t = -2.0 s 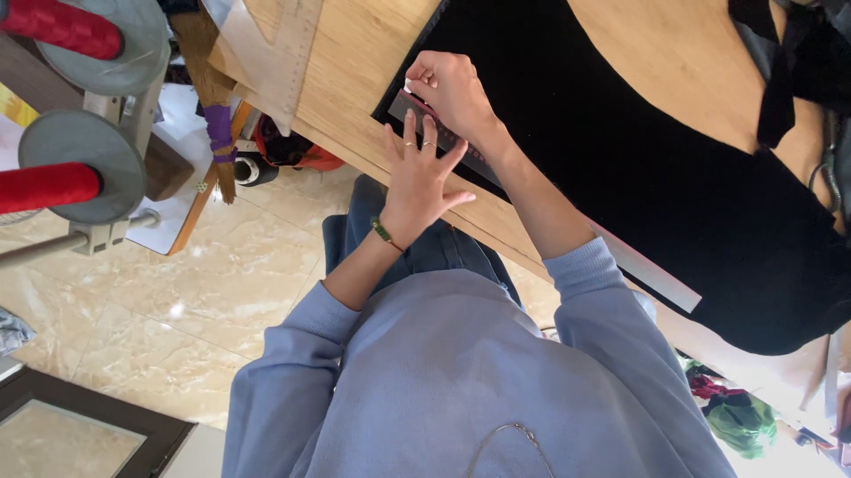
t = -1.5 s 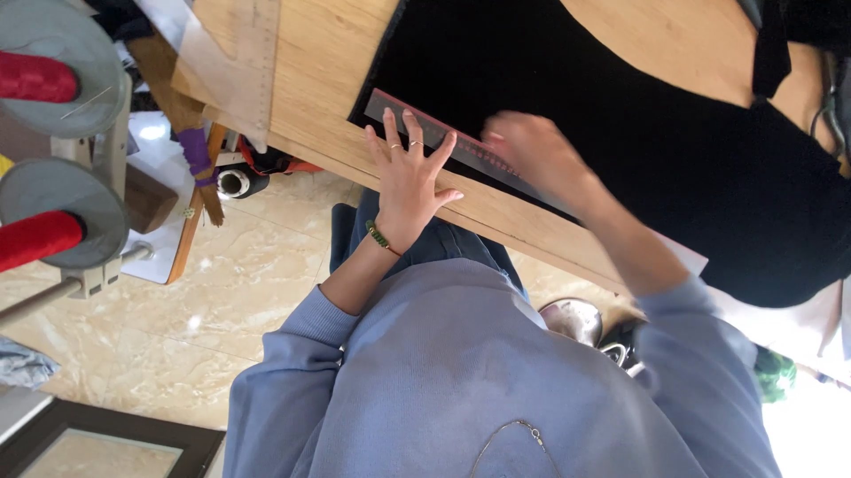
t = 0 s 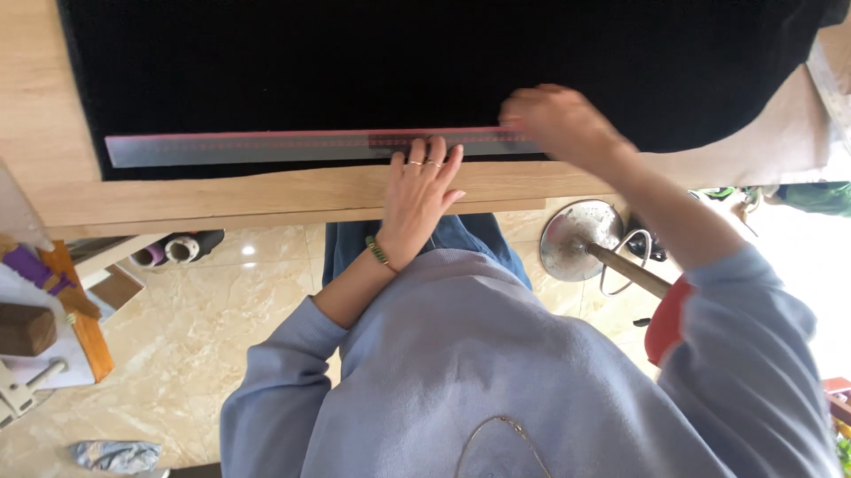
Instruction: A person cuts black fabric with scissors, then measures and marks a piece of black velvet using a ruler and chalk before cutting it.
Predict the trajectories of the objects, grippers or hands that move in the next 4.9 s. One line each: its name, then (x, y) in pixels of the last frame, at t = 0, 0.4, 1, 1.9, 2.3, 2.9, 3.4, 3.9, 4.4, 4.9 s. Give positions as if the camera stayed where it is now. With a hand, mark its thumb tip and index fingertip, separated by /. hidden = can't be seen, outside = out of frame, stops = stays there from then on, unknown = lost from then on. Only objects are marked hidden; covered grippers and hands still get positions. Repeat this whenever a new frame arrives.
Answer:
small white tailor's chalk: (505, 123) (526, 120) (653, 118) hidden hidden (379, 164) (445, 164) (499, 165) (516, 165) (535, 165)
left hand: (462, 191)/(455, 146) (543, 193)/(540, 149) (543, 173)/(551, 135) (178, 135)/(202, 149) (163, 117)/(248, 135) (206, 129)/(223, 149) (369, 124)/(402, 140) (402, 136)/(400, 151) (476, 131)/(500, 145) (505, 141)/(513, 149)
right hand: (532, 124)/(517, 125) (534, 115)/(529, 117) (655, 118)/(656, 116) (156, 184)/(152, 182) (132, 169)/(107, 176) (372, 169)/(371, 172) (315, 176)/(299, 173) (502, 189)/(491, 166) (452, 168)/(448, 174) (536, 175)/(533, 166)

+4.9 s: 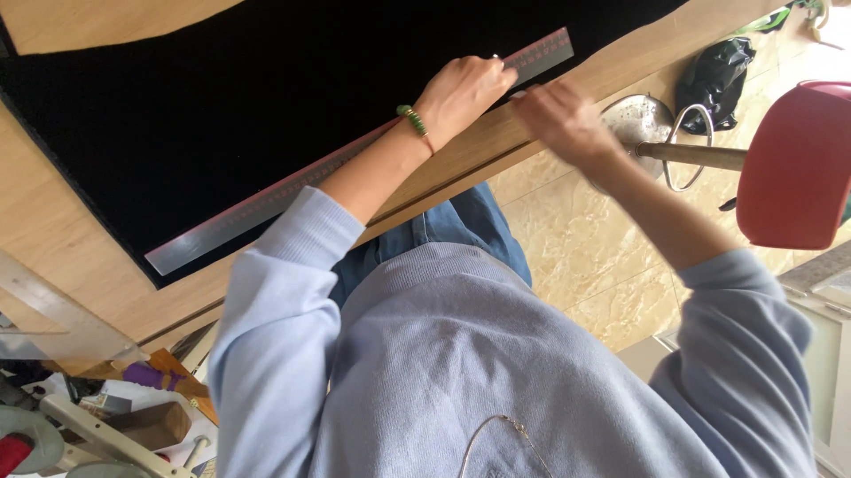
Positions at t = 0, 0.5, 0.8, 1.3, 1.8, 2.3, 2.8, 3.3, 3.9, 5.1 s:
long clear ruler with red markings: (366, 146) (366, 146) (366, 146) (321, 171) (315, 180) (319, 168) (313, 142) (328, 135) (338, 130) (324, 139)
small white tailor's chalk: (517, 96) (538, 80) (606, 27) (573, 31) (573, 30) (587, 19) outside (569, 1) (568, 3) outside
left hand: (481, 85)/(492, 90) (476, 73)/(524, 69) (470, 94)/(510, 70) (179, 263)/(147, 265) (169, 272)/(156, 273) (164, 262)/(157, 264) (142, 248)/(144, 244) (139, 246)/(142, 247) (146, 245)/(149, 244) (133, 253)/(132, 255)
right hand: (524, 105)/(515, 98) (548, 84)/(540, 83) (612, 29)/(613, 32) (579, 31)/(582, 33) (578, 26)/(583, 31) (583, 18)/(581, 28) outside outside/(578, 2) outside/(577, 5) outside/(544, 1)

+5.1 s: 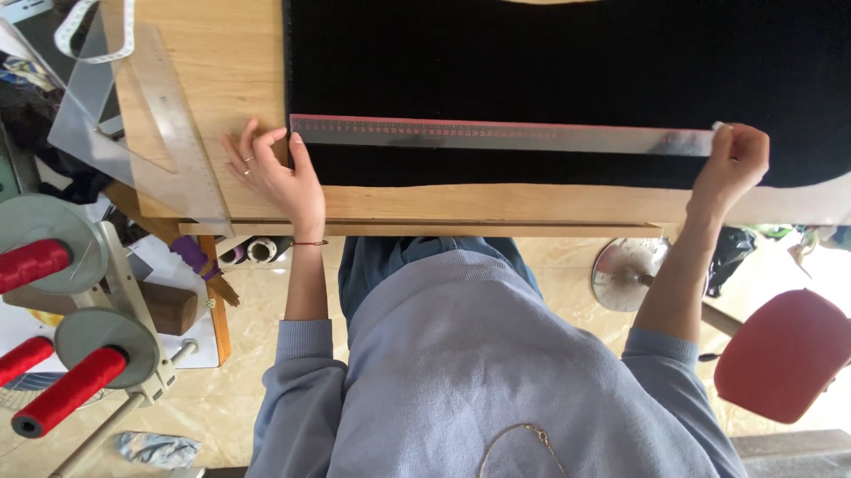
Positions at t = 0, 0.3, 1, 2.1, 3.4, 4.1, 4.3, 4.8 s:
long clear ruler with red markings: (503, 137) (494, 133) (494, 131) (494, 131) (494, 131) (494, 131) (494, 131) (527, 138)
small white tailor's chalk: (718, 126) (506, 82) (290, 104) (459, 111) (656, 114) (718, 123) (768, 119) (643, 158)
left hand: (292, 137)/(290, 139) (367, 149)/(343, 132) (417, 181)/(386, 137) (558, 184)/(540, 136) (562, 189)/(554, 142) (630, 182)/(641, 136) (626, 169)/(635, 132) (610, 154)/(621, 128)
right hand: (725, 128)/(723, 132) (516, 80)/(518, 79) (294, 102)/(299, 106) (458, 119)/(460, 112) (658, 119)/(662, 122) (722, 123)/(724, 119) (766, 123)/(768, 121) (642, 161)/(652, 156)

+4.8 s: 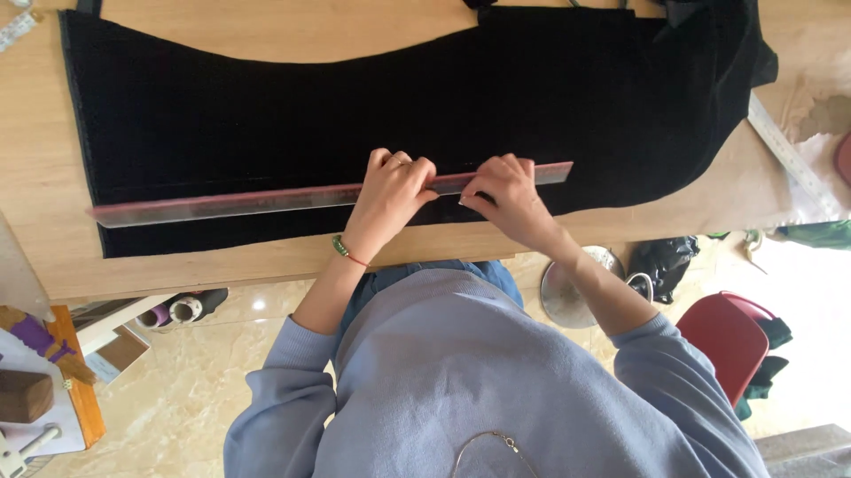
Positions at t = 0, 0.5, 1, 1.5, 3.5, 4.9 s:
long clear ruler with red markings: (335, 195) (834, 11) (813, 57) (823, 49) stops
large green-handled scissors: outside outside outside outside outside (563, 328)
left hand: (434, 199)/(428, 175) (296, 207)/(258, 179) (279, 210)/(242, 186) (273, 210)/(236, 189) (271, 207)/(229, 197) (538, 280)/(536, 254)
right hand: (462, 203)/(471, 198) (776, 118)/(771, 124) (832, 126)/(828, 124) outside outside (595, 352)/(540, 316)

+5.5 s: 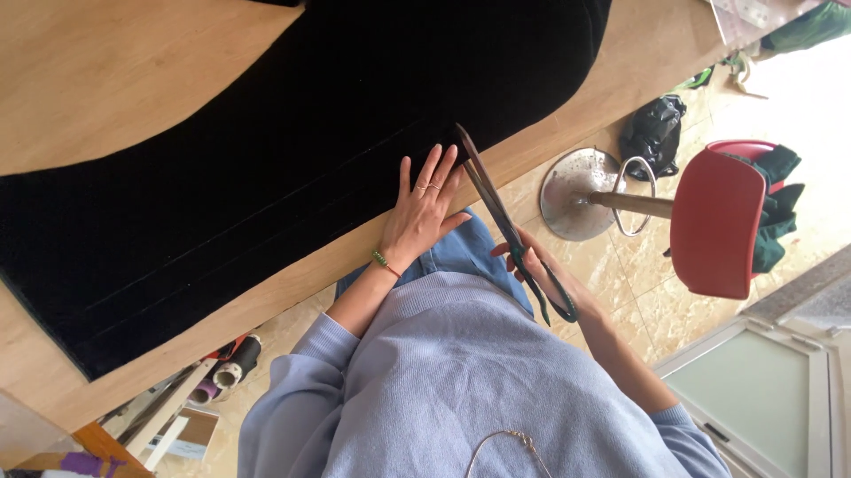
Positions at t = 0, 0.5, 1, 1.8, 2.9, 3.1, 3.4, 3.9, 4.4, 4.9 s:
large green-handled scissors: (516, 242) (520, 239) (515, 236) (499, 211) (575, 130) (579, 105) (572, 98) (553, 101) (553, 101) (516, 134)
left hand: (473, 214)/(464, 165) (472, 213)/(473, 168) (473, 208)/(466, 165) (474, 207)/(464, 163) (477, 173)/(469, 161) (478, 164)/(471, 156) (474, 160)/(473, 162) stops
right hand: (528, 251)/(504, 224) (534, 245)/(508, 220) (522, 250)/(507, 219) (508, 218)/(492, 199) (595, 125)/(552, 135) (604, 99)/(557, 111) (603, 90)/(550, 106) (583, 98)/(533, 108) (575, 105)/(525, 106) (543, 137)/(496, 137)

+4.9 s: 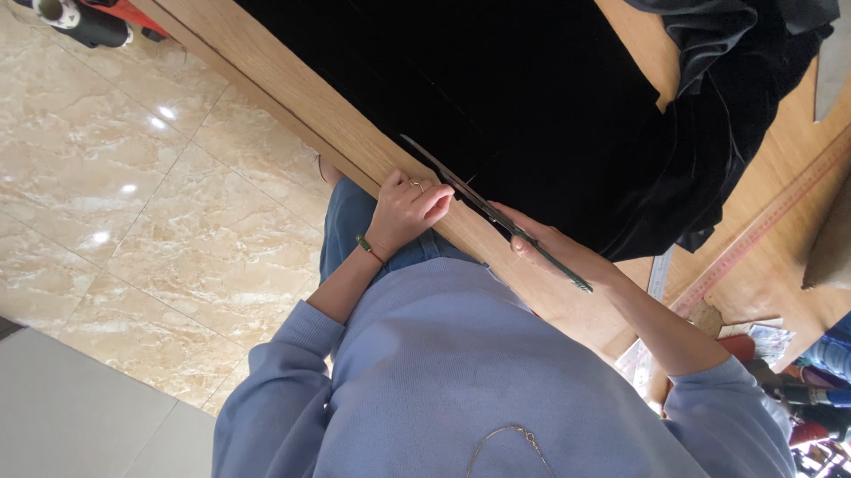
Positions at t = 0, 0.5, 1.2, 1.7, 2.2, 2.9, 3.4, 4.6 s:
large green-handled scissors: (497, 215) (486, 206) (458, 187) (427, 157) (413, 141) (368, 98) (368, 90) (341, 91)
thin black velvet strip: (433, 173) (432, 176) (422, 169) (410, 159) (401, 151) (384, 130) (378, 129) (319, 97)
left hand: (445, 190)/(446, 194) (442, 192)/(443, 195) (438, 200)/(437, 202) (440, 207)/(436, 211) (438, 218)/(438, 217) (437, 223)/(436, 223) (435, 224)/(435, 223) (253, 21)/(247, 29)
right hand: (508, 238)/(484, 200) (500, 231)/(482, 199) (456, 206)/(451, 171) (426, 175)/(421, 146) (414, 160)/(416, 140) (370, 114)/(382, 105) (371, 103)/(380, 105) (337, 98)/(344, 97)

